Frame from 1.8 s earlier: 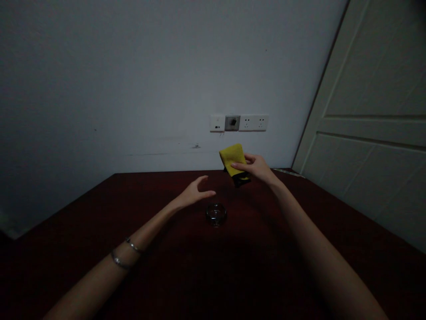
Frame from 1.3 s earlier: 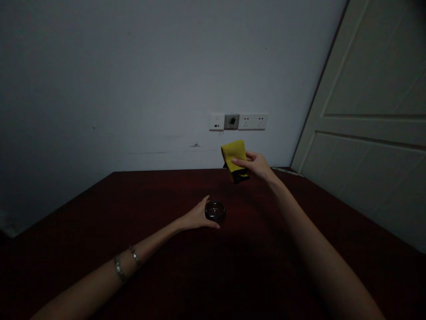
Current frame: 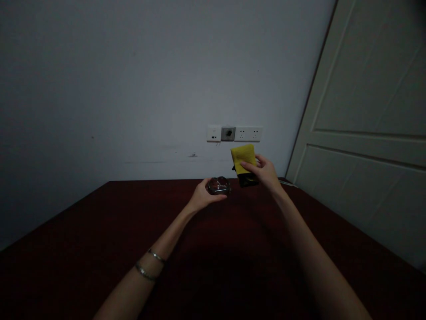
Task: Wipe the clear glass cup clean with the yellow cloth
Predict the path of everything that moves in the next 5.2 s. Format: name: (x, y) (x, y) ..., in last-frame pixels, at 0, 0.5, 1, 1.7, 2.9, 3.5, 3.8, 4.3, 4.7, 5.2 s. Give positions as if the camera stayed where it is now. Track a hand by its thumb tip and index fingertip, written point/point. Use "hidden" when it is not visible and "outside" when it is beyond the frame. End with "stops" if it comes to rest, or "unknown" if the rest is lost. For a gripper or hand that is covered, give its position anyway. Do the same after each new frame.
yellow cloth: (245, 164) (233, 173) (232, 179) (221, 186) (252, 168) (226, 181) (227, 186) (230, 185) (218, 192) (224, 192)
clear glass cup: (218, 187) (221, 189) (218, 190) (217, 186) (215, 184) (212, 193) (213, 195) (212, 186) (211, 185) (210, 183)
left hand: (226, 198)/(218, 182) (225, 202)/(221, 182) (224, 207)/(222, 184) (224, 204)/(221, 179) (215, 191)/(214, 177) (207, 178)/(218, 185) (215, 181)/(219, 192) (210, 177)/(214, 183) unknown
right hand: (241, 164)/(243, 157) (241, 177)/(230, 167) (233, 196)/(220, 197) (231, 197)/(224, 195) (254, 169)/(246, 158) (229, 200)/(215, 197) (226, 206)/(215, 204) (219, 197)/(210, 190) (220, 198)/(215, 196) (232, 192)/(220, 191)

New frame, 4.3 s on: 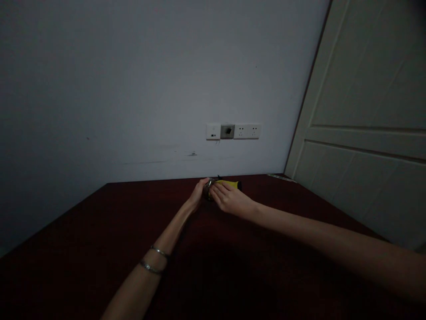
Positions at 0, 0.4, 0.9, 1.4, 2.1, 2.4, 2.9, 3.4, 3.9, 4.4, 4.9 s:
yellow cloth: (228, 186) (216, 193) (222, 193) (222, 178) (224, 188) (214, 193) (216, 194) (226, 191) (218, 194) (221, 195) (210, 201)
clear glass cup: (210, 188) (209, 188) (207, 187) (211, 190) (209, 192) (211, 186) (206, 188) (205, 187) (205, 201) (208, 198) (209, 192)
right hand: (218, 198)/(209, 191) (219, 199)/(213, 197) (229, 194)/(218, 192) (233, 191)/(220, 182) (223, 202)/(209, 195) (221, 202)/(211, 193) (220, 195)/(214, 193) (232, 194)/(220, 188) (223, 207)/(210, 206) (218, 207)/(207, 201) (213, 207)/(208, 203)

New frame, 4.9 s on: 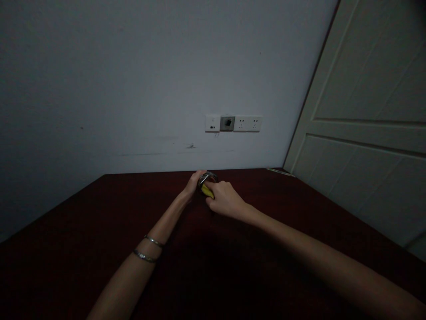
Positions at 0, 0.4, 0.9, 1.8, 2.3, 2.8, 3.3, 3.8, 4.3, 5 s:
yellow cloth: (208, 191) (210, 186) (214, 187) (220, 189) (210, 188) (225, 173) (204, 171) (211, 177) (205, 189) (217, 162)
clear glass cup: (207, 182) (205, 181) (206, 179) (205, 195) (208, 181) (202, 180) (197, 178) (199, 179) (201, 179) (207, 179)
left hand: (205, 171)/(208, 178) (200, 169)/(208, 175) (204, 168)/(209, 175) (213, 183)/(215, 199) (209, 169)/(210, 178) unknown
right hand: (211, 197)/(206, 193) (212, 184)/(209, 181) unknown

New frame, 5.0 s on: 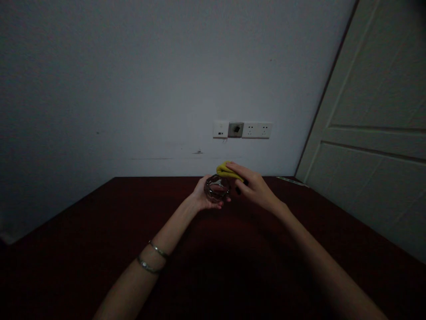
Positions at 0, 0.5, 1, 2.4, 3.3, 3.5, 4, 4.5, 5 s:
yellow cloth: (227, 172) (224, 173) (225, 174) (223, 171) (233, 177) (231, 172) (223, 174) (213, 184) (227, 186)
left hand: (215, 178)/(229, 189) (214, 174)/(229, 189) (208, 176)/(224, 181) (211, 176)/(226, 181) (203, 177)/(217, 178) (212, 177)/(227, 185) (215, 177)/(226, 187) (215, 178)/(225, 185) (215, 179)/(225, 191)
right hand: (238, 180)/(225, 165) (233, 186)/(219, 172) (234, 185)/(219, 172) (236, 183)/(221, 166) (242, 183)/(228, 167) (240, 179)/(230, 163) (233, 190)/(217, 172) (226, 202)/(203, 191) (252, 196)/(220, 197)

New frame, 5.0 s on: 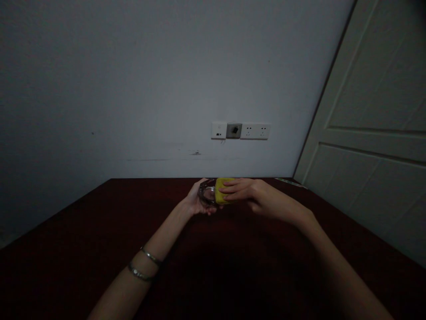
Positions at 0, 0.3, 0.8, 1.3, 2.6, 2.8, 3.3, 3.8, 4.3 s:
yellow cloth: (224, 189) (233, 169) (219, 176) (220, 179) (213, 187) (216, 196) (218, 174) (214, 183) (223, 180)
clear glass cup: (210, 192) (212, 195) (216, 196) (206, 184) (203, 186) (206, 187) (213, 194) (202, 185) (211, 190)
left hand: (212, 181)/(222, 194) (215, 183)/(227, 200) (214, 179)/(228, 198) (200, 175)/(213, 180) (196, 178)/(208, 179) (198, 179)/(209, 181) (208, 179)/(222, 192) (195, 177)/(204, 179) (209, 179)/(223, 189)
right hand: (251, 200)/(217, 201) (251, 181)/(229, 169) (230, 196)/(212, 184) (238, 196)/(208, 186) (229, 202)/(205, 192) (233, 201)/(206, 194) (232, 193)/(210, 178) (228, 206)/(202, 190) (238, 192)/(218, 178)

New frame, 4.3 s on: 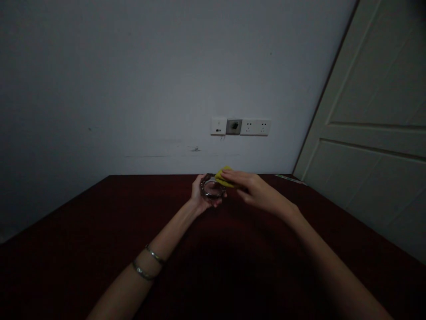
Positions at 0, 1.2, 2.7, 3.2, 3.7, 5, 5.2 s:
yellow cloth: (224, 177) (233, 170) (225, 170) (220, 178) (227, 177) (219, 179) (223, 178)
clear glass cup: (212, 187) (216, 189) (221, 190) (215, 188) (215, 187) (220, 195) (217, 192)
left hand: (209, 175)/(224, 186) (212, 178)/(228, 189) (216, 177)/(232, 191) (209, 179)/(222, 183) (209, 177)/(223, 181) (218, 182)/(232, 194) (214, 181)/(229, 191)
right hand: (240, 189)/(219, 175) (248, 179)/(230, 168) (236, 184)/(219, 175) (232, 190)/(213, 181) (242, 182)/(223, 174) (229, 189)/(214, 181) (238, 188)/(219, 181)

